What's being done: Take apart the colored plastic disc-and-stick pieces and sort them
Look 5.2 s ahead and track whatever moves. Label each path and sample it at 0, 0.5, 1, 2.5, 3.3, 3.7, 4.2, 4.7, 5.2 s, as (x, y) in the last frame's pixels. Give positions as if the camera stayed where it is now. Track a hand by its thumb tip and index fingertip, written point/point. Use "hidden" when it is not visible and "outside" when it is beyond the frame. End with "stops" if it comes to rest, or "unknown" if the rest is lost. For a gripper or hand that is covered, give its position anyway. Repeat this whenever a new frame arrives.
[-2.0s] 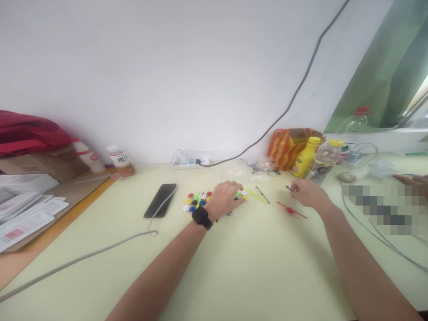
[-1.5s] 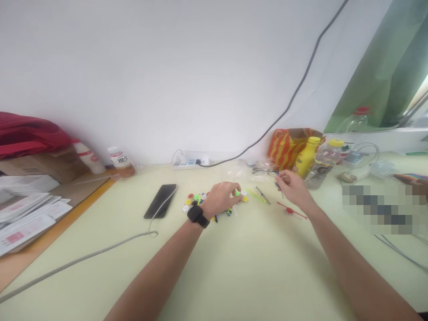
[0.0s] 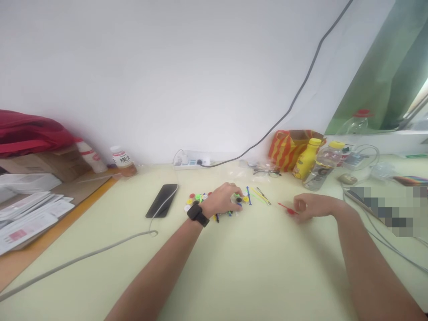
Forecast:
red plastic stick: (287, 208) (277, 207) (256, 205) (250, 201) stops
red plastic disc: (291, 211) (281, 207) (253, 199) (246, 205) stops
black plastic stick: (263, 194) (263, 194) hidden hidden (255, 207) hidden hidden hidden hidden
yellow-green plastic stick: (261, 196) (261, 196) hidden hidden (252, 202) hidden hidden hidden hidden
left hand: (242, 209)/(244, 199) (245, 201)/(245, 195) (255, 202)/(258, 202) (248, 210)/(248, 208) (242, 198)/(242, 186) (218, 209)/(220, 194) (212, 201)/(216, 192) (217, 207)/(218, 200) (222, 214)/(222, 200)
right hand: (296, 219)/(300, 213) (280, 210)/(284, 209) (256, 200)/(254, 198) (252, 199)/(247, 197) (253, 196)/(249, 195) (242, 205)/(234, 197) (239, 207)/(233, 197) (239, 210)/(232, 198) (240, 208)/(235, 196)

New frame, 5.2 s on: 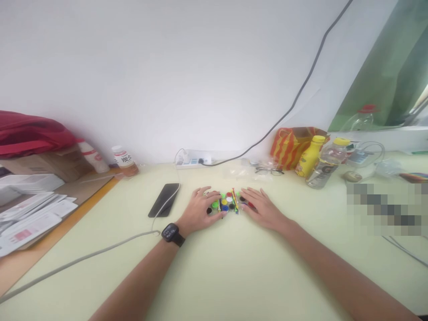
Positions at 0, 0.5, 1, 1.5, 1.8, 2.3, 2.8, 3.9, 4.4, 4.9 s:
red plastic disc: (252, 204) (252, 204) (252, 204) (252, 204) (252, 204) (252, 204) (252, 204) hidden (235, 234) (238, 232)
left hand: (225, 213)/(225, 199) (208, 196)/(213, 188) (207, 198)/(210, 193) (205, 196)/(207, 193) (204, 197)/(209, 191) (209, 194)/(213, 187) (244, 248)/(228, 245) (237, 238)/(225, 233) (238, 245)/(242, 236) (241, 240)/(242, 234)
right hand: (243, 206)/(238, 194) (253, 195)/(247, 188) (253, 195)/(248, 189) (253, 195)/(247, 190) (264, 191)/(261, 190) (260, 200)/(261, 203) (260, 197)/(258, 200) (239, 229)/(239, 237) (257, 207)/(263, 210) (258, 206)/(261, 210)

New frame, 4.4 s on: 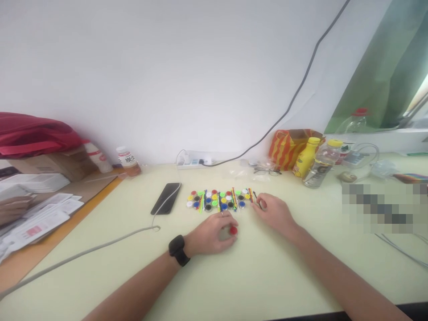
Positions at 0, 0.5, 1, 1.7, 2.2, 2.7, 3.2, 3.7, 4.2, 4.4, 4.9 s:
red plastic stick: (251, 196) (253, 195) (249, 188) (241, 222) (240, 228) (240, 225) (239, 226) (234, 223) (235, 217) (236, 220) (237, 214)
red plastic disc: (233, 230) (236, 228) (232, 221) (233, 220) (233, 224) (233, 222) (233, 223) (235, 220) (233, 215) stops
left hand: (236, 239)/(240, 232) (238, 235)/(240, 230) (238, 228)/(237, 221) (238, 227)/(239, 221) (240, 232)/(240, 226) (240, 230)/(240, 226) (240, 230)/(237, 228) (234, 220)/(234, 221) (233, 216)/(233, 212) stops
right hand: (254, 205)/(260, 208) (256, 205)/(258, 208) (258, 195)/(259, 199) (243, 224)/(246, 226) (249, 234)/(252, 233) (242, 227)/(250, 230) (241, 228)/(250, 231) (244, 216)/(243, 215) (248, 208)/(256, 235) (246, 208)/(246, 216) (241, 219)/(234, 207)

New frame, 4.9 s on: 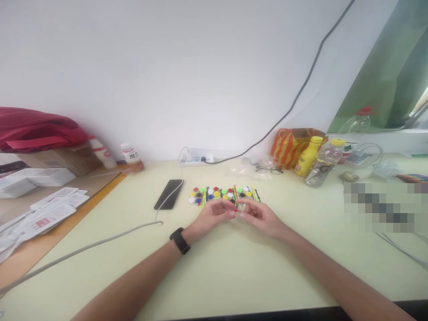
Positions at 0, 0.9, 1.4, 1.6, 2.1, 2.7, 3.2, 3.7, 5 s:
red plastic stick: (237, 210) (237, 215) (238, 215) (238, 217) (235, 213) (237, 215) (236, 213) (237, 217) (241, 219)
right hand: (241, 214)/(235, 203) (243, 213)/(254, 221) (237, 219)/(238, 216) (240, 213)/(239, 204) (249, 200)/(258, 225) (241, 209)/(241, 208) (245, 212)/(252, 226) (240, 217)/(246, 216) (238, 215)/(235, 214)

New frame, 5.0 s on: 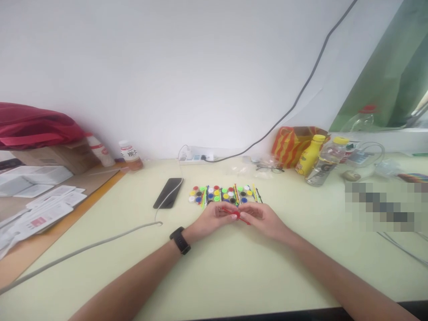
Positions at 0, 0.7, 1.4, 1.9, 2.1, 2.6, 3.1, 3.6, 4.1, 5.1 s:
red plastic stick: (243, 219) (239, 215) (240, 214) (243, 214) (245, 211) (282, 191) (297, 202) stops
red plastic disc: (238, 215) (237, 214) (238, 215) (244, 213) (247, 213) (273, 207) (295, 203) stops
left hand: (239, 218)/(241, 213) (242, 218)/(244, 214) (241, 218)/(243, 213) (243, 219)/(242, 216) (242, 219)/(243, 220) (241, 222)/(240, 225) stops
right hand: (240, 215)/(236, 214) (240, 216)/(242, 220) (238, 220)/(240, 213) (241, 220)/(239, 219) (247, 219)/(247, 216) (283, 197)/(287, 199) (282, 186)/(293, 189) (266, 200)/(260, 199) (268, 194)/(265, 197) (263, 200)/(259, 200)

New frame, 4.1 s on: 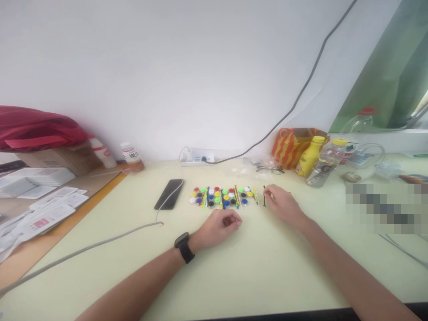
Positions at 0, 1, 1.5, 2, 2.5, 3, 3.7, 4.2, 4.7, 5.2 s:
black plastic stick: (264, 196) (257, 199) (257, 198) (254, 195) (254, 196) (254, 195) (254, 196) (258, 210) (264, 200) (255, 195)
black plastic disc: hidden (245, 202) (247, 200) (243, 196) (244, 196) (243, 196) (244, 197) (250, 217) stops
right hand: (269, 196)/(265, 198) (263, 201)/(259, 201) (265, 202)/(260, 201) (261, 199)/(256, 197) (260, 200)/(255, 198) (260, 198)/(254, 195) (260, 199)/(254, 197) (266, 205)/(263, 211) (270, 198)/(265, 201) (262, 197)/(256, 197)

